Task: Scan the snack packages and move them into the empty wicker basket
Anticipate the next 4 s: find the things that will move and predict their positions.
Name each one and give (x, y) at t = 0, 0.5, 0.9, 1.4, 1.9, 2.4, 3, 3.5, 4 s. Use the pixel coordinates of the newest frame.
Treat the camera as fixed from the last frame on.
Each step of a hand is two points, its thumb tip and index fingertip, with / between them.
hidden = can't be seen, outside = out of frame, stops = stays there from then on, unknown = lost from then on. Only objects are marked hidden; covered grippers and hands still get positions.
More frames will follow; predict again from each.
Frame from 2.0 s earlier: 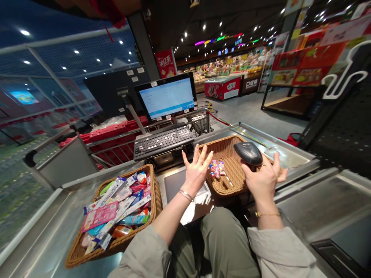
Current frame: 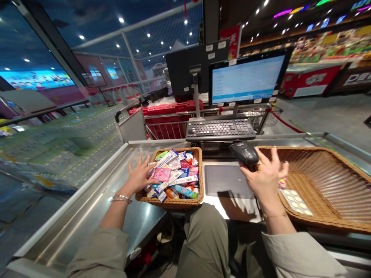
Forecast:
black handheld barcode scanner: (244, 154) (224, 155) (226, 156) (229, 155) (229, 155) (229, 155) (231, 155) (241, 154) (276, 150)
pink flat candy blister pack: (162, 175) (158, 175) (161, 165) (198, 153) (210, 148) hidden hidden (218, 146) (238, 146)
left hand: (158, 179)/(157, 164) (153, 186)/(154, 169) (157, 173)/(155, 159) (191, 161)/(189, 146) (204, 156)/(200, 141) unknown
right hand: (242, 163)/(245, 161) (224, 165)/(227, 163) (225, 165)/(228, 163) (229, 165)/(231, 161) (229, 165)/(230, 162) (229, 165)/(230, 163) (231, 164)/(232, 162) (240, 164)/(242, 163) (270, 160)/(273, 156)

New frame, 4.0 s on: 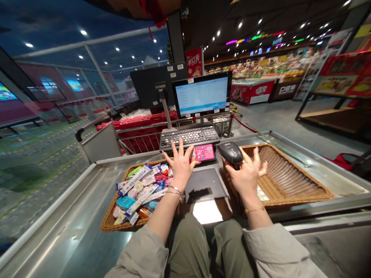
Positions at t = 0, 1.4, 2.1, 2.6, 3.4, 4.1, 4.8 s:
black handheld barcode scanner: (230, 153) (291, 158) (274, 157) (247, 155) (212, 156) (206, 158) (207, 159)
pink flat candy blister pack: (203, 153) (254, 172) (252, 195) stops
white and blue candy stick pack: (141, 200) (141, 200) (141, 200) (141, 200) (141, 200) (141, 200) (149, 192)
left hand: (198, 162)/(193, 146) (243, 175)/(250, 158) (232, 173)/(233, 158) unknown
right hand: (227, 162)/(230, 158) (282, 164)/(287, 165) (266, 163)/(273, 162) (242, 162)/(247, 158) (210, 165)/(214, 160) (205, 167)/(207, 164) (206, 168)/(209, 165)

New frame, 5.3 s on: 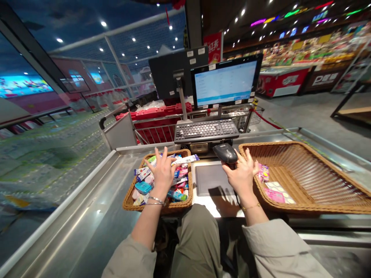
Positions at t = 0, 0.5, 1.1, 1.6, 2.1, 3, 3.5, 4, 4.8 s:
black handheld barcode scanner: (225, 153) (221, 157) (220, 158) (220, 158) (222, 158) (277, 151) (339, 161) (338, 165) (268, 151)
white and blue candy stick pack: (184, 161) (202, 147) (205, 146) (206, 145) (207, 144) (234, 144) (264, 157) (280, 192) (280, 192)
left hand: (176, 164)/(175, 162) (195, 151)/(193, 148) (197, 150)/(195, 147) (198, 149)/(197, 146) (199, 148)/(197, 145) (223, 148)/(221, 144) (252, 156)/(252, 154) (259, 169)/(259, 154) (211, 163)/(208, 151)
right hand: (224, 162)/(226, 158) (221, 167)/(222, 164) (221, 168)/(221, 161) (222, 167)/(222, 160) (222, 167)/(222, 160) (269, 160)/(274, 157) (323, 167)/(331, 167) (322, 170)/(330, 173) (261, 160)/(266, 160)

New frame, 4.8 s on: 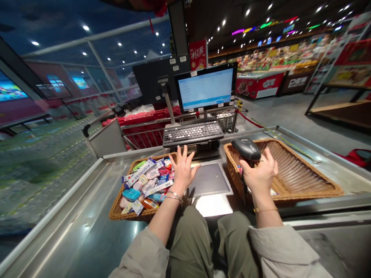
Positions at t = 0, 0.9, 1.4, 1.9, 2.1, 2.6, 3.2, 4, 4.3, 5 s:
black handheld barcode scanner: (246, 150) (215, 154) (215, 154) (215, 154) (214, 154) (209, 157) (203, 162) (202, 162) (203, 162) (211, 158)
white and blue candy stick pack: (159, 187) (159, 187) (159, 187) (163, 181) (163, 173) (176, 156) (185, 151) (187, 151) (187, 151) (192, 148)
left hand: (198, 165)/(194, 153) (160, 185)/(159, 180) (161, 186)/(159, 187) (158, 184)/(156, 186) (160, 177)/(157, 177) (172, 161)/(169, 159) (181, 158)/(177, 156) (183, 158)/(179, 156) (183, 157)/(180, 155) (188, 155)/(184, 153)
right hand: (240, 158)/(245, 158) (212, 162)/(216, 159) (212, 163)/(216, 158) (213, 163)/(216, 158) (211, 163)/(215, 157) (208, 167)/(210, 162) (204, 170)/(206, 168) (204, 171)/(206, 169) (205, 171)/(206, 170) (211, 168)/(213, 163)

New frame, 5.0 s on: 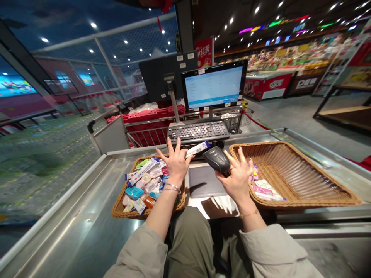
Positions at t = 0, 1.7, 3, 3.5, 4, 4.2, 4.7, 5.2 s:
black handheld barcode scanner: (217, 159) (308, 163) (231, 154) (221, 157) stops
white and blue candy stick pack: (198, 148) (277, 191) stops
left hand: (192, 155)/(189, 153) (241, 164)/(251, 155) (180, 170)/(179, 159) (168, 180)/(163, 174) (173, 186)/(166, 181) (171, 188)/(166, 184) (170, 189)/(168, 184) (163, 184)/(165, 182)
right hand: (217, 169)/(218, 165) (294, 169)/(305, 169) (226, 163)/(231, 160) (217, 166)/(222, 159) stops

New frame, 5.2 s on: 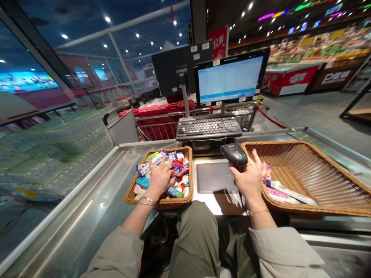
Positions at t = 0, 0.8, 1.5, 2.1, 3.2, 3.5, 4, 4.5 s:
black handheld barcode scanner: (234, 154) (232, 155) (221, 159) (220, 161) (251, 153) (275, 151) (315, 148) (323, 154)
blue and red gum pack: (176, 170) (188, 158) (202, 148) (204, 146) (222, 143) (237, 145) (268, 150) (271, 171)
left hand: (172, 176)/(174, 175) (180, 163)/(183, 156) (195, 153)/(196, 146) (196, 151)/(199, 144) (212, 148)/(215, 141) (227, 149)/(230, 142) (253, 155)/(260, 148) (270, 160)/(273, 151)
right hand: (231, 164)/(235, 158) (229, 165)/(233, 158) (223, 169)/(224, 165) (222, 170)/(222, 167) (247, 163)/(253, 156) (268, 160)/(276, 153) (305, 157)/(313, 154) (315, 161)/(320, 160)

